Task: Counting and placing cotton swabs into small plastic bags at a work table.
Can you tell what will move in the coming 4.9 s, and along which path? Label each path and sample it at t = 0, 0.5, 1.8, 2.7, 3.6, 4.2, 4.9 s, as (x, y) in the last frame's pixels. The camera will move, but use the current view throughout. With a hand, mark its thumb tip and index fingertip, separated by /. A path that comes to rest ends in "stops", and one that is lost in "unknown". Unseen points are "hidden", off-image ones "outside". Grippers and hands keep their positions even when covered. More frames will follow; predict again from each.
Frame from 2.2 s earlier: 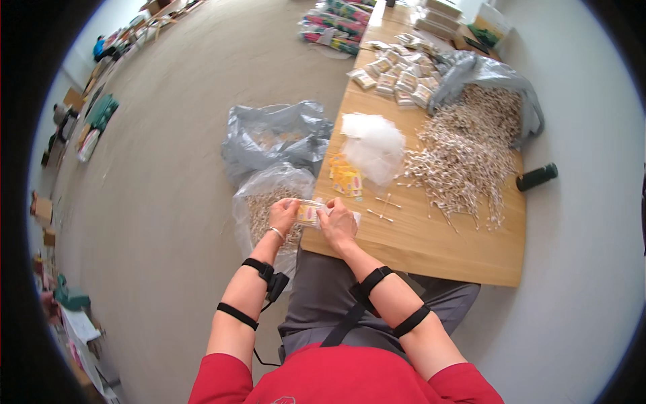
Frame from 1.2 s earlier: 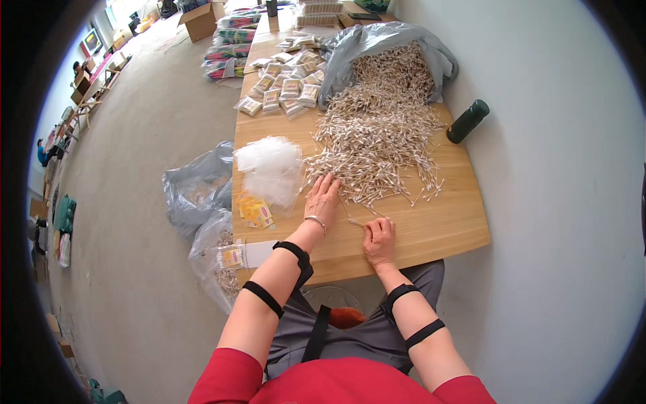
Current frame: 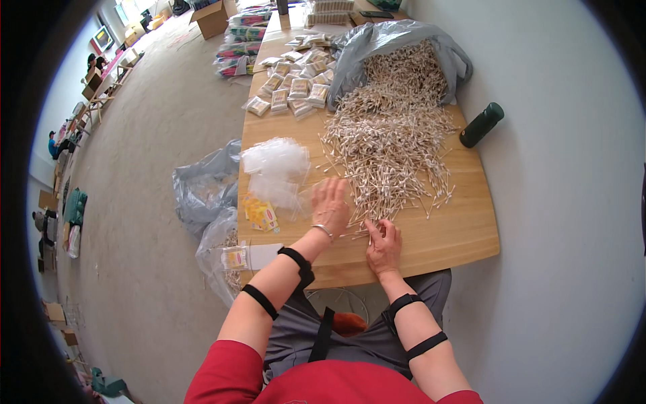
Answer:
small bunch of cotton swabs: hidden hidden (358, 224) (344, 234) (338, 239) (346, 237) (326, 250)
left hand: (349, 205)/(344, 181) (311, 197)/(303, 172) (344, 225)/(345, 220) (336, 240)/(337, 238) (328, 228)/(320, 218) (339, 245)/(339, 233) (309, 230)/(308, 216)
right hand: (375, 237)/(370, 223) (375, 234)/(371, 223) (371, 232)/(373, 224) (368, 209)/(375, 209) (345, 241)/(342, 232) (356, 239)/(357, 225) (322, 273)/(334, 239)

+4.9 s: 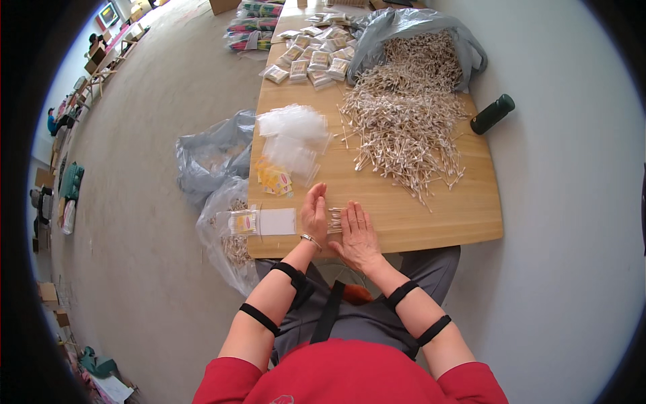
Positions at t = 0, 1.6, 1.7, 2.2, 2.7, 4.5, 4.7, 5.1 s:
left hand: (320, 198)/(320, 184) (317, 198)/(318, 185) (321, 199)/(319, 184) (317, 197)/(319, 184) (336, 213)/(329, 191) (309, 196)/(315, 184) stops
right hand: (330, 244)/(345, 209) (355, 201)/(364, 182) (351, 201)/(360, 181) (345, 201)/(350, 181) (391, 201)/(400, 187) (346, 202)/(351, 184) (332, 226)/(345, 197) (321, 236)/(339, 199)

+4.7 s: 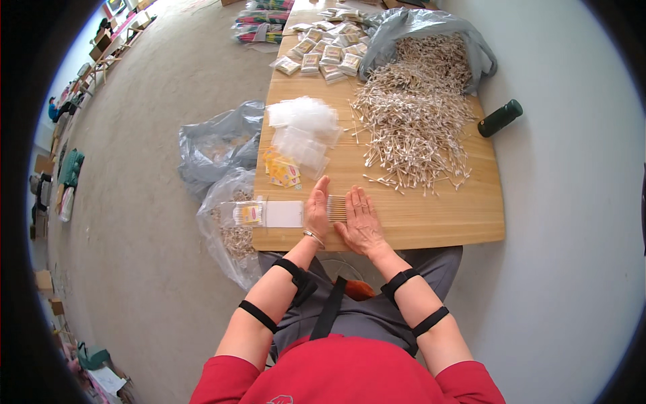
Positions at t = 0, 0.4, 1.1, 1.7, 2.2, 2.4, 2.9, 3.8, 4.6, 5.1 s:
small bunch of cotton swabs: (338, 208) (335, 209) (336, 205) (337, 205) (336, 203) (337, 203) (337, 203) (339, 207) (330, 213) (288, 211)
left hand: (316, 188)/(324, 177) (316, 189)/(322, 178) (345, 246)/(338, 216) (347, 244)/(338, 213) (349, 238)/(336, 207) (349, 233)/(336, 205) (350, 228)/(336, 200) (331, 219)/(332, 199) (318, 198)/(322, 184) (269, 198)/(278, 185)
right hand: (339, 221)/(354, 191) (328, 230)/(347, 193) (335, 226)/(350, 191) (336, 223)/(349, 191) (334, 229)/(349, 191) (337, 228)/(349, 191) (338, 228)/(349, 192) (333, 230)/(349, 194) (323, 233)/(340, 200) (286, 230)/(299, 197)

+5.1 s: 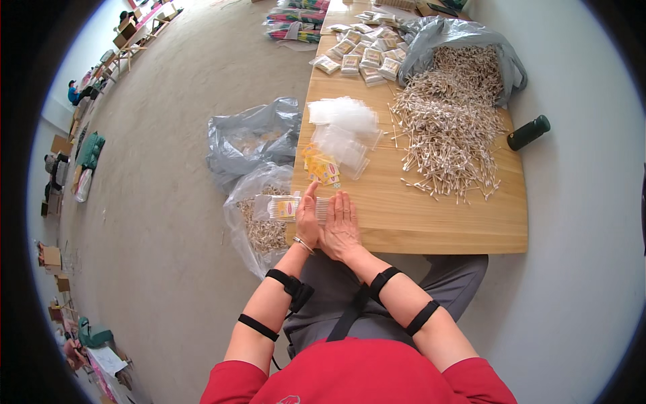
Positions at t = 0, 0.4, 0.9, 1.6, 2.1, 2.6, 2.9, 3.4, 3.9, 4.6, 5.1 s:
small bunch of cotton swabs: (323, 209) (323, 208) (324, 208) (307, 208) (305, 208) (303, 209) hidden hidden hidden hidden hidden
left hand: (306, 194)/(314, 182) (309, 195)/(316, 183) (316, 202)/(313, 184) (279, 195)/(288, 190) (276, 197)/(283, 191) (260, 192)/(278, 186) (260, 195)/(282, 185) (280, 198)/(282, 186) (295, 190)/(286, 173) (390, 215)/(391, 212) (389, 215)/(391, 213)
right hand: (319, 227)/(335, 196) (318, 225)/(334, 196) (318, 228)/(334, 197) (298, 226)/(318, 195) unknown

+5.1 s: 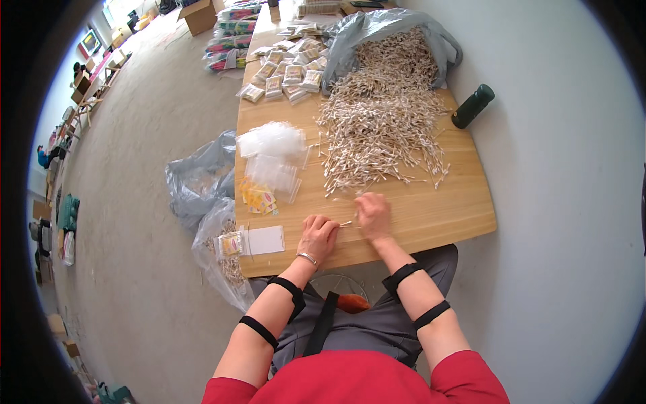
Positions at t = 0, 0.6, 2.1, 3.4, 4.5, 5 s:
small bunch of cotton swabs: (345, 224) (336, 216) (345, 222) hidden (322, 226) (323, 229)
left hand: (336, 228)/(337, 226) (337, 231)/(337, 229) (340, 232)/(333, 209) (321, 209)/(322, 205) (304, 216)/(309, 203) (305, 215)/(309, 203)
right hand: (355, 206)/(356, 205) (345, 214)/(342, 214) (362, 213)/(362, 200) unknown

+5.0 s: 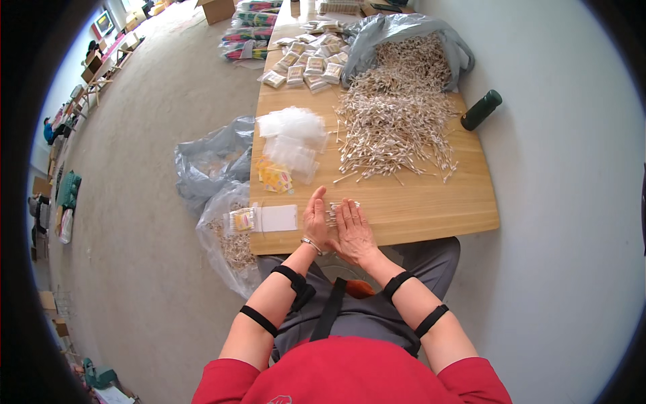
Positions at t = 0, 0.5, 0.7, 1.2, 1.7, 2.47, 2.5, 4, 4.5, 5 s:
left hand: (318, 198)/(322, 187) (313, 197)/(319, 187) (314, 197)/(318, 186) (322, 200)/(326, 188) (320, 201)/(315, 185) (339, 221)/(332, 188) (339, 220)/(332, 188) (343, 220)/(333, 189) (323, 205)/(318, 186) (322, 199)/(322, 186)

